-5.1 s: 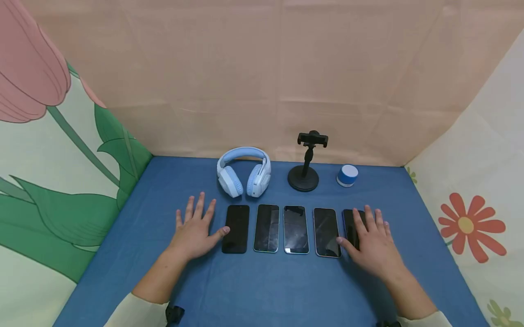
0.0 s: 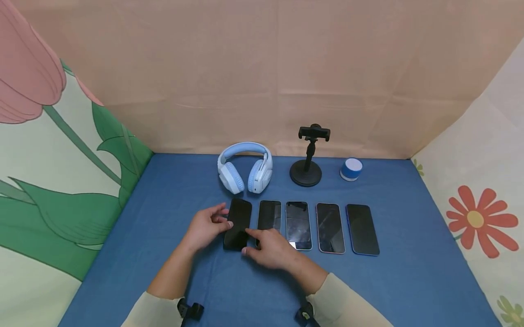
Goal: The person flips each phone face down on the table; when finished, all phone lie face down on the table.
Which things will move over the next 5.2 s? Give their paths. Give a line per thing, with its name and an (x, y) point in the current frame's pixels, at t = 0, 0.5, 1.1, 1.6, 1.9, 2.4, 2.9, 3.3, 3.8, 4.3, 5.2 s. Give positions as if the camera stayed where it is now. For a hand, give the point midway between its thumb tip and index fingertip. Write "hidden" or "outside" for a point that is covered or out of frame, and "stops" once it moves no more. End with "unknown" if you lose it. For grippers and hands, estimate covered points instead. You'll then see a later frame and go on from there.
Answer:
black phone: (237, 224) (238, 225) (240, 224) (242, 224) (244, 224) (249, 223) (249, 227) (247, 226) (246, 227) (243, 225) (240, 224)
left hand: (226, 213) (227, 214) (232, 213) (237, 214) (238, 215) (244, 218) (239, 219) (234, 216) (230, 214) (225, 210) (222, 207)
right hand: (240, 240) (240, 221) (237, 204) (239, 202) (241, 202) (247, 202) (250, 208) (250, 207) (250, 208) (248, 209) (244, 214)

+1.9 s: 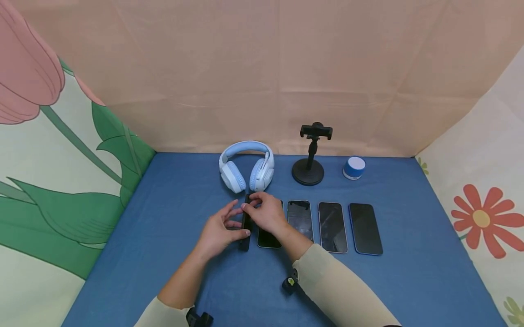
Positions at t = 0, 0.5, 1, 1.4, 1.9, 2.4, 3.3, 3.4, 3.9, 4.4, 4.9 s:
left hand: (240, 215) (245, 217) (241, 219) (235, 215) (231, 213) (227, 209) (224, 206) (223, 206) (227, 206) (236, 209) (247, 213)
right hand: (242, 201) (249, 201) (252, 207) (251, 206) (252, 208) (250, 208) (246, 213) (246, 212) (250, 211) (258, 210) (267, 208)

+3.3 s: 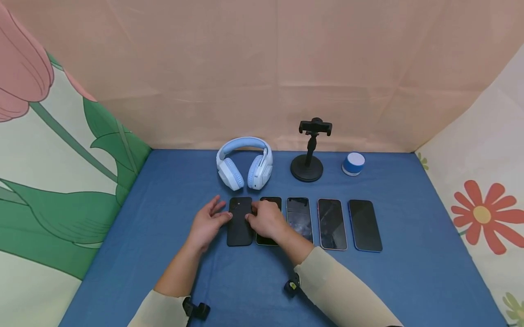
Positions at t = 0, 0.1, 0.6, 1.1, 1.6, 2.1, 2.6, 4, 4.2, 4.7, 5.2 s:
mint green phone: (269, 223) (269, 223) (269, 223) (269, 223) (269, 223) (269, 223) (269, 223) (272, 216) stops
left hand: (221, 204) (221, 204) (224, 204) (234, 207) (245, 211) (251, 213) (255, 215) (248, 205) (249, 204) (250, 203) (254, 206)
right hand: (244, 211) (244, 210) (248, 209) (256, 208) (266, 206) (273, 204) (275, 206) (269, 206) (266, 204) (265, 201) (266, 194)

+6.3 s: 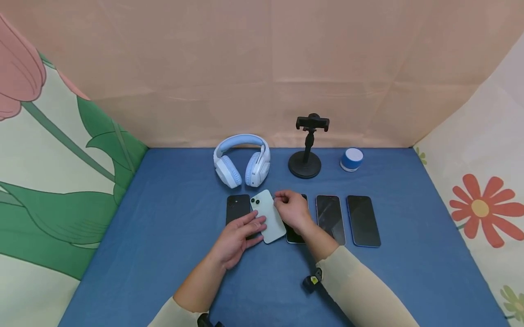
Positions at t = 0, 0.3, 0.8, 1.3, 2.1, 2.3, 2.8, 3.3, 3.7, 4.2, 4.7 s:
left hand: (255, 218) (253, 215) (250, 210) (248, 208) (248, 203) (247, 202) (248, 202) (258, 203) (271, 206) (282, 209) (282, 209)
right hand: (271, 197) (272, 199) (272, 202) (270, 205) (269, 209) (268, 209) (270, 208) (286, 204) (295, 203) (300, 203) (301, 204)

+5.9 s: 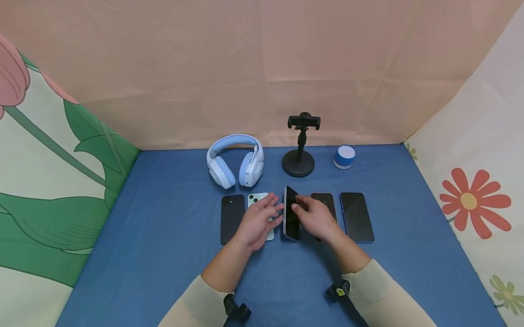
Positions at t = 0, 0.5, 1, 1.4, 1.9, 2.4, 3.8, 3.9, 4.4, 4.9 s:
left hand: (272, 202) (275, 204) (274, 207) (275, 208) (275, 209) (272, 206) (270, 205) (271, 205) (281, 204) (295, 209)
right hand: (291, 201) (287, 200) (290, 201) (294, 202) (299, 203) (299, 207) (297, 211) (297, 210) (304, 205) (314, 203)

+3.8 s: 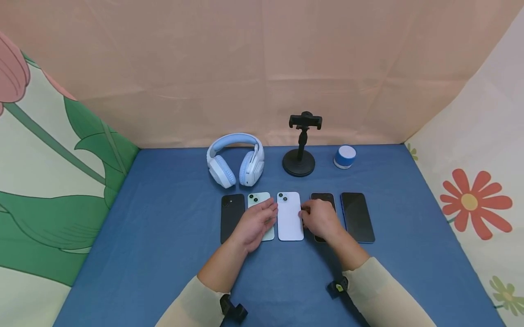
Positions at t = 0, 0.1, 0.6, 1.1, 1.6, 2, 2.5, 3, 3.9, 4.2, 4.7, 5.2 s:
left hand: (271, 205) (272, 204) (282, 204) (295, 209) (307, 215) (309, 216) (307, 215) (307, 210) (314, 207) (311, 210) stops
right hand: (297, 211) (297, 210) (304, 205) (315, 203) (323, 200) (326, 201) (327, 200) (323, 198) (321, 194) (324, 194) (329, 195) (332, 197)

